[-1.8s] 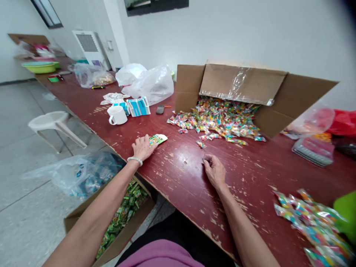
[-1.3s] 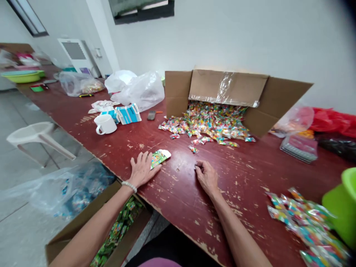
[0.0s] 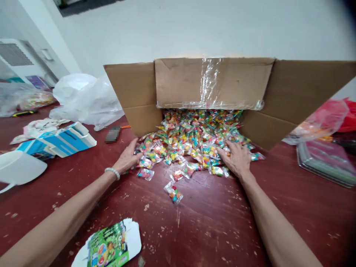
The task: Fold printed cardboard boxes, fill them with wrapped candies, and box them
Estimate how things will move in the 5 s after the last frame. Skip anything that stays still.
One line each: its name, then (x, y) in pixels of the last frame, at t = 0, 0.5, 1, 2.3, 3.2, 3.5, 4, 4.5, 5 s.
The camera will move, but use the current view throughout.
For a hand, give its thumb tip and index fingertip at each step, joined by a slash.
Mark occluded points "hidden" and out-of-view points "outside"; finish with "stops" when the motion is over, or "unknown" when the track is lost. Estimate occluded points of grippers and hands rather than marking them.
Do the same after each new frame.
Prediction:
stack of flat printed boxes: (108, 245) (108, 245) (108, 245) (126, 231) outside outside stops
pile of wrapped candies: (192, 145) (193, 160) (195, 161) (198, 182) stops
wrapped candy packet: (257, 156) (257, 156) (257, 156) (253, 193) outside outside stops
left hand: (143, 153)/(139, 138) (158, 148)/(162, 140) (192, 145)/(189, 133) outside/(113, 231) outside unknown
right hand: (219, 148)/(225, 141) (223, 160)/(222, 153) (226, 153)/(227, 150) (261, 190)/(257, 183) outside unknown

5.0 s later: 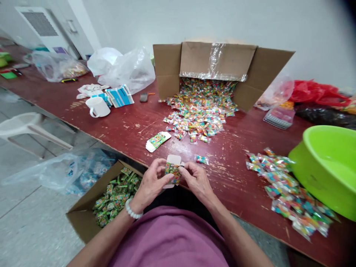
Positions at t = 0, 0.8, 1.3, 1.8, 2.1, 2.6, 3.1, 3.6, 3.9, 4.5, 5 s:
small green printed box: (172, 172) (172, 188) (167, 189) (169, 188) (169, 189) (170, 188) (170, 190) stops
left hand: (175, 176)/(171, 164) (172, 177)/(175, 172) (166, 168)/(180, 181) (170, 171)/(179, 183) (171, 171)/(179, 182) (172, 171)/(179, 181) (172, 172)/(178, 182) (172, 172)/(180, 188) (171, 175)/(178, 192) (171, 172)/(179, 183) (171, 172)/(178, 186)
right hand: (178, 168)/(179, 174) (175, 171)/(176, 166) (175, 173)/(172, 178) (173, 171)/(173, 174) (176, 170)/(175, 174) (179, 173)/(172, 172) (175, 176)/(174, 177) (174, 178)/(175, 179) (174, 178)/(175, 180) (176, 176)/(175, 178) (175, 175)/(175, 180)

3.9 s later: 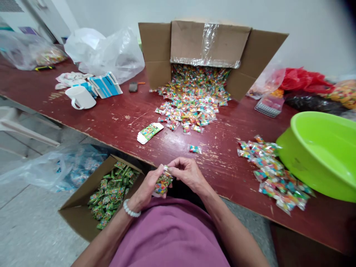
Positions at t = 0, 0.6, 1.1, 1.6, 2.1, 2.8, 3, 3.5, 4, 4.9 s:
small green printed box: (162, 183) (164, 182) (162, 183) (166, 178) (161, 162) (157, 168) (162, 169) (162, 167) (163, 169) (162, 175)
wrapped candy packet: (195, 149) (195, 149) (195, 149) (195, 149) (186, 152) (178, 153) (171, 165) (165, 159) hidden hidden
left hand: (164, 166)/(171, 182) (164, 163)/(172, 173) (163, 163)/(171, 176) (170, 164)/(171, 156) (163, 157)/(158, 149) (163, 171)/(165, 167) (165, 175)/(168, 169) (166, 172)/(169, 159) (161, 160)/(170, 162) (160, 155)/(173, 163)
right hand: (166, 169)/(168, 170) (168, 166)/(168, 168) (167, 165)/(168, 170) (171, 162)/(169, 162) (192, 152)/(190, 151) (180, 155)/(180, 155) (176, 164)/(173, 164) (177, 151)/(178, 146) (170, 157)/(171, 152) (169, 161)/(166, 162)

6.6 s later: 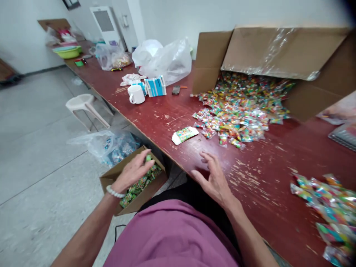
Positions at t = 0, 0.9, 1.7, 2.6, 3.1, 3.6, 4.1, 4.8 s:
small green printed box: hidden (187, 131) (196, 182) (196, 182) (202, 183) (195, 176) (197, 170) (195, 182)
left hand: (157, 161)/(155, 152) (184, 137)/(180, 126) (201, 182)/(209, 186) (206, 187)/(205, 192) (210, 203)/(205, 196) (209, 192)/(205, 183) (198, 175)/(194, 155) (199, 170)/(197, 165)
right hand: (193, 172)/(198, 154) (204, 166)/(201, 160) (205, 167)/(205, 154) (207, 179)/(202, 174) (206, 189)/(206, 194) (200, 174)/(204, 167) (202, 164)/(208, 153) (203, 165)/(202, 162)

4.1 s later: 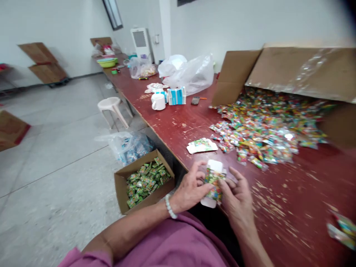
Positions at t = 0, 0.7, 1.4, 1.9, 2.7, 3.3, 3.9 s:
small green printed box: (213, 184) (211, 196) (206, 193) (203, 194) (194, 176) (207, 176) (210, 187)
wrapped candy packet: hidden hidden hidden hidden (240, 159) (224, 184) hidden
left hand: (214, 189)/(211, 167) (217, 185)/(214, 178) (211, 171)/(220, 177) (213, 173)/(218, 175) (204, 166)/(200, 161) (209, 173)/(202, 163) (218, 189)/(220, 184)
right hand: (220, 178)/(227, 168) (222, 180)/(219, 176) (217, 181)/(216, 183) (213, 187)/(210, 186) (243, 161)/(242, 165) (229, 180)/(225, 179) (238, 174)/(234, 170)

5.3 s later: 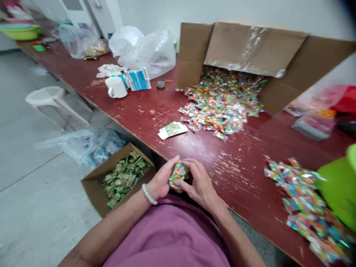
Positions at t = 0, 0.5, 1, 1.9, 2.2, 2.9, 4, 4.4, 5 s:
small green printed box: (178, 175) (158, 166) hidden hidden hidden hidden hidden hidden hidden
small green printed box: hidden hidden hidden (177, 129) (184, 154) (181, 168) (182, 173) stops
left hand: (183, 157)/(187, 166) (163, 161)/(163, 154) (166, 138)/(160, 128) (177, 137)/(173, 127) (185, 161)/(181, 150) (190, 173)/(193, 173) (186, 163)/(186, 158) (181, 156)/(190, 164) (182, 155)/(192, 171)
right hand: (178, 182)/(179, 163) (168, 183)/(176, 154) (182, 164)/(181, 161) (187, 158)/(187, 152) (195, 150)/(194, 147) (188, 163)/(187, 149) (192, 158)/(192, 154) unknown

